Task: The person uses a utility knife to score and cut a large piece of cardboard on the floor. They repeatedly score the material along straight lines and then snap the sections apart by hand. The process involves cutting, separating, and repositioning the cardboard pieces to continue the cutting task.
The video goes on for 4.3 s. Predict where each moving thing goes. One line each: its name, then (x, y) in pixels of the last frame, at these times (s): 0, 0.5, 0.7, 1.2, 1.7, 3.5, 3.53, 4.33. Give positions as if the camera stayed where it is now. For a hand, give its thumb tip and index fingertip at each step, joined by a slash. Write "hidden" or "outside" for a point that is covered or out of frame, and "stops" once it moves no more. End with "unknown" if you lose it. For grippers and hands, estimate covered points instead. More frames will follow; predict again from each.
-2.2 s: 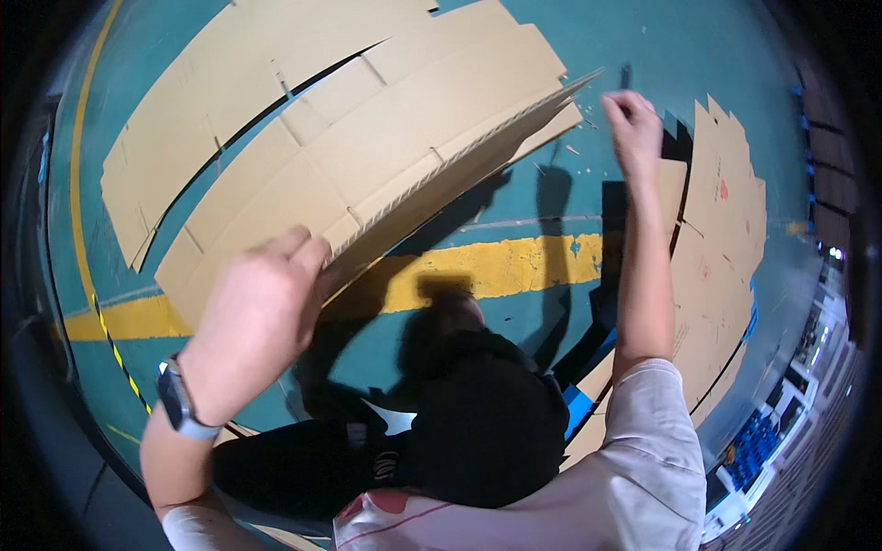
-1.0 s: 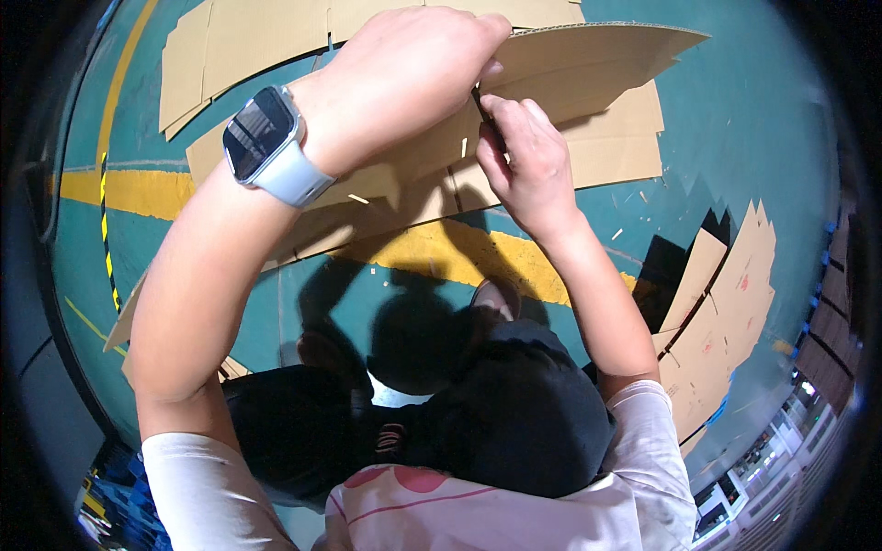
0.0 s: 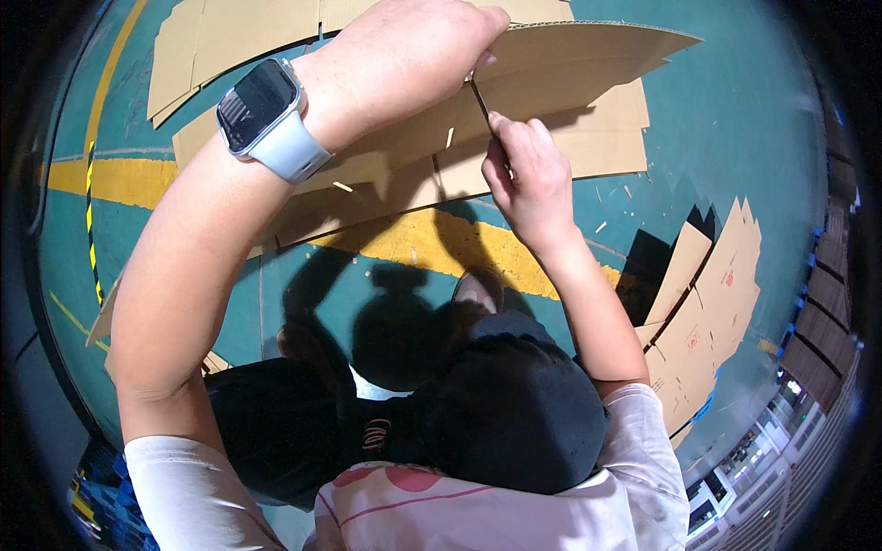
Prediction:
large slotted cardboard sheet: (407, 141) (360, 127) (350, 109) (350, 91) (338, 94) (322, 85) (324, 85) (315, 104)
dark utility knife blade: (488, 118) (480, 165) (443, 164) (381, 86) (366, 82) (424, 164) (407, 166) (240, 164)
left hand: (485, 50)/(478, 33) (308, 108)/(282, 103) (303, 80)/(287, 70) (392, 10)/(356, 10) (392, 8)/(365, 8) (217, 107)/(209, 100) (227, 99)/(220, 90) (254, 81)/(236, 85)
right hand: (499, 150)/(492, 120) (491, 204)/(493, 177) (462, 204)/(461, 177) (400, 114)/(404, 93) (379, 101)/(383, 84) (450, 197)/(444, 176) (437, 198)/(428, 177) (281, 169)/(275, 154)

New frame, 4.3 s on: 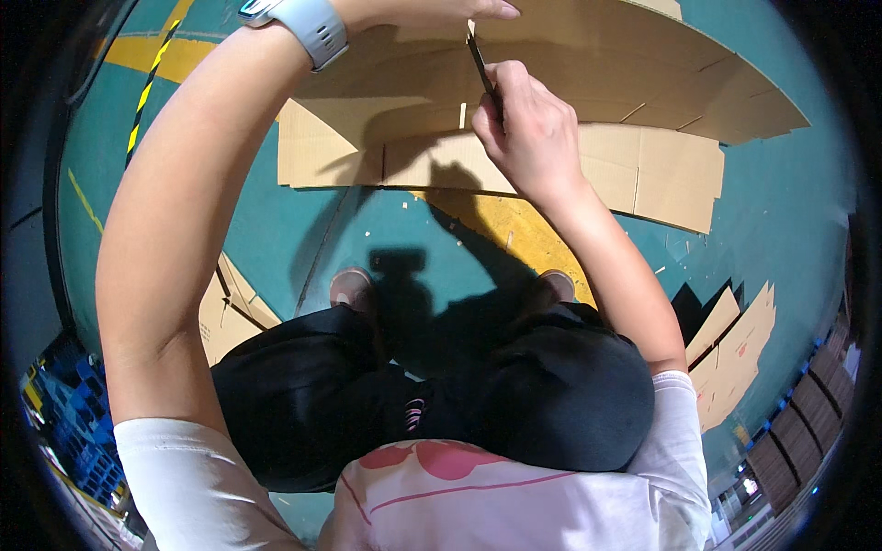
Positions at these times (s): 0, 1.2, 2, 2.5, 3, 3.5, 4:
large slotted cardboard sheet: (551, 66) (564, 62) (574, 62) (625, 74) (548, 69) (585, 94) (584, 96)
dark utility knife blade: (484, 73) (502, 68) (505, 191) (503, 242) stops
left hand: (509, 12)/(471, 3) (523, 12)/(505, 9) (513, 21)/(482, 25) (512, 53)/(457, 40) (545, 45)/(492, 60) (552, 70)/(504, 84) (538, 58)/(506, 70)
right hand: (483, 102)/(497, 85) (494, 94)/(505, 82) (458, 109)/(472, 98) (462, 91)/(462, 88) (468, 87)/(456, 98) (479, 87)/(457, 101) (462, 87)/(445, 95)

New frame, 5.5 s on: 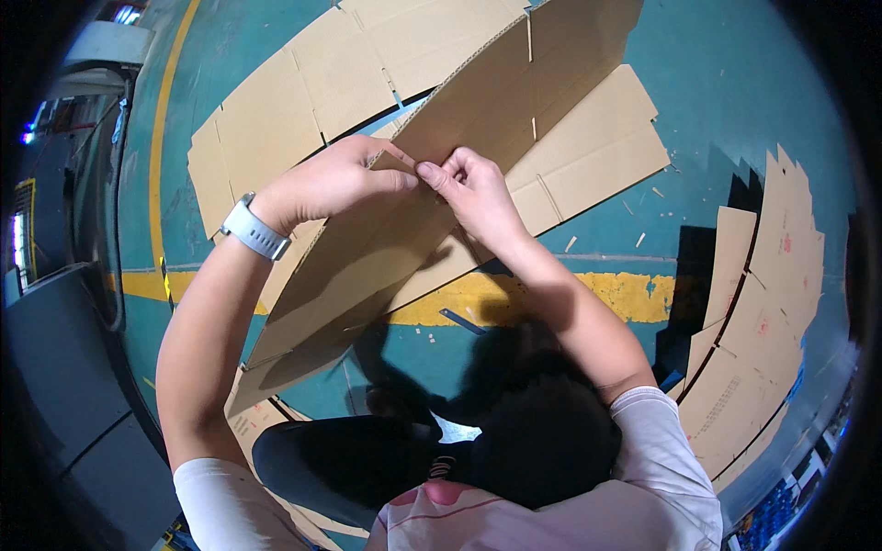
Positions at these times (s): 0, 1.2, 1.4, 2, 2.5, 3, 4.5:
large slotted cardboard sheet: (400, 214) (438, 192) (444, 190) (434, 194) (419, 175) (322, 94) (348, 74)
large slotted cardboard sheet: (531, 186) (531, 186) (531, 186) (531, 186) (531, 186) (531, 186) (451, 185)
left hand: (408, 187)/(407, 169) (448, 158)/(429, 144) (462, 159)/(458, 138) (454, 141)/(462, 117) (306, 251)/(310, 231) (359, 114)/(363, 95) (389, 168)/(371, 132)
right hand: (421, 171)/(440, 181) (467, 161)/(483, 146) (467, 161)/(486, 144) (467, 135)/(466, 147) (548, 132)/(557, 142) (474, 310)/(480, 295) (472, 332)/(470, 327)

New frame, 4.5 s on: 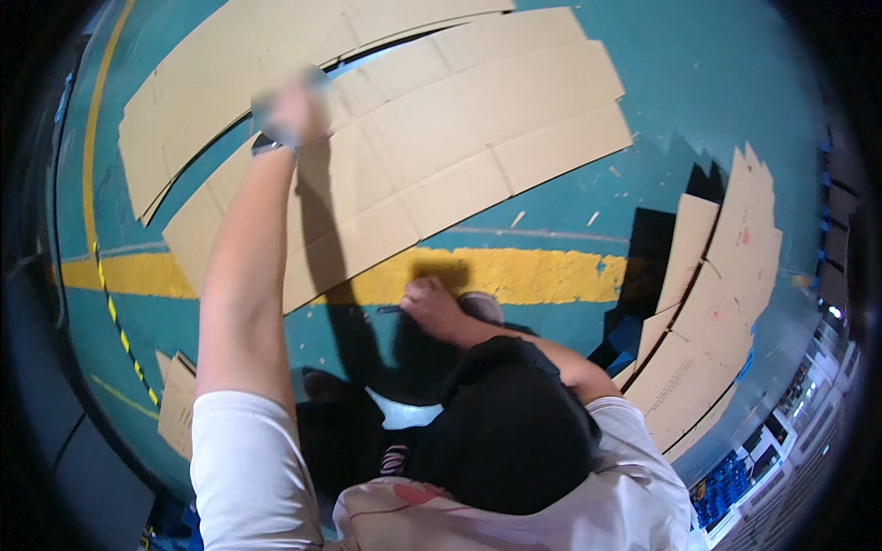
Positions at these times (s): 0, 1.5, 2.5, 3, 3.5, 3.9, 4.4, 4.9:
large slotted cardboard sheet: (393, 152) (369, 120) (414, 184) (431, 202) (430, 209) (460, 201) (461, 199) (466, 165)
dark utility knife blade: (395, 310) (513, 237) (574, 115) (574, 143) (604, 161) (586, 140) (590, 135) (586, 103)
left hand: (326, 132)/(310, 93) (165, 309)/(162, 283) (488, 117)/(456, 101) (501, 127)/(488, 116) (505, 127)/(487, 115) (505, 133)/(486, 122) (502, 133)/(483, 123) (501, 97)/(490, 86)
right hand: (411, 310)/(409, 304) (503, 261)/(513, 243) (557, 149)/(570, 118) (553, 155)/(560, 131) (584, 190)/(590, 166) (577, 137)/(573, 125) (579, 131)/(574, 121) (577, 99)/(575, 92)

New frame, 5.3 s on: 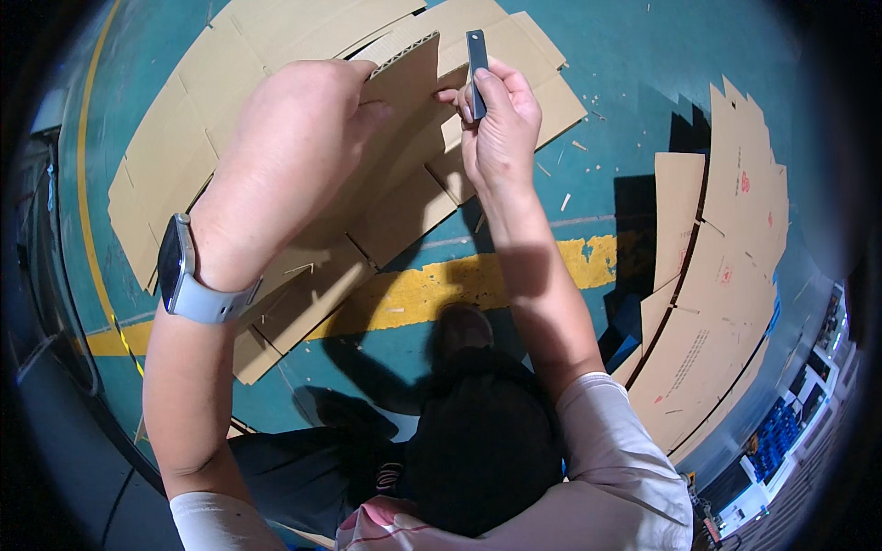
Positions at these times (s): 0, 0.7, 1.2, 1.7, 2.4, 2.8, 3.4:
large slotted cardboard sheet: (361, 193) (357, 188) (348, 188) (343, 193) (256, 236) (264, 244) (260, 256)
dark utility knife blade: (477, 74) (469, 77) (449, 91) (435, 109) (532, 127) (308, 218) (304, 206)
left hand: (374, 109)/(352, 98) (375, 101)/(348, 92) (373, 93)/(343, 81) (369, 88)/(341, 73) (219, 239)/(208, 232) (277, 138)/(245, 149) (268, 148)/(256, 155)
right hand: (480, 69)/(478, 62) (472, 74)/(471, 65) (449, 88)/(447, 79) (432, 110)/(432, 96) (510, 148)/(511, 120) (328, 235)/(307, 214) (312, 215)/(295, 198)

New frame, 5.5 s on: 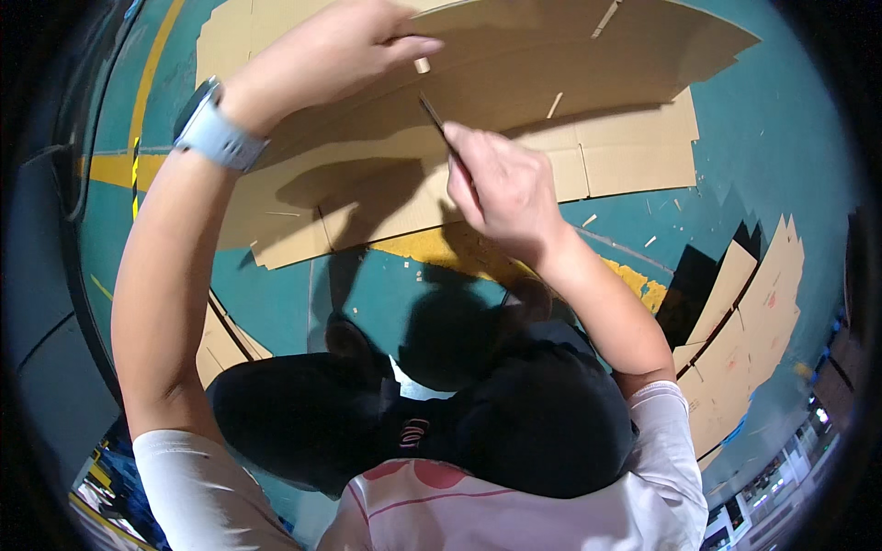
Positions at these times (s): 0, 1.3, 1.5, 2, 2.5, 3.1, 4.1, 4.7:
large slotted cardboard sheet: (462, 96) (440, 114) (444, 115) (444, 116) (460, 103) (443, 93) (466, 104) (472, 103)
dark utility knife blade: (440, 128) (494, 106) (492, 93) (493, 100) (511, 150) (444, 188) (430, 137) (433, 126)
left hand: (424, 53)/(398, 53) (485, 37)/(459, 36) (485, 39)/(462, 36) (487, 38)/(464, 36) (534, 22)/(519, 32) (414, 55)/(387, 45) (418, 78)/(403, 71) (416, 81)/(412, 74)
right hand: (462, 162)/(459, 137) (496, 138)/(497, 108) (493, 113)/(494, 90) (493, 130)/(495, 101) (518, 180)/(518, 158) (463, 211)/(450, 187) (433, 158)/(431, 136) (438, 149)/(434, 128)

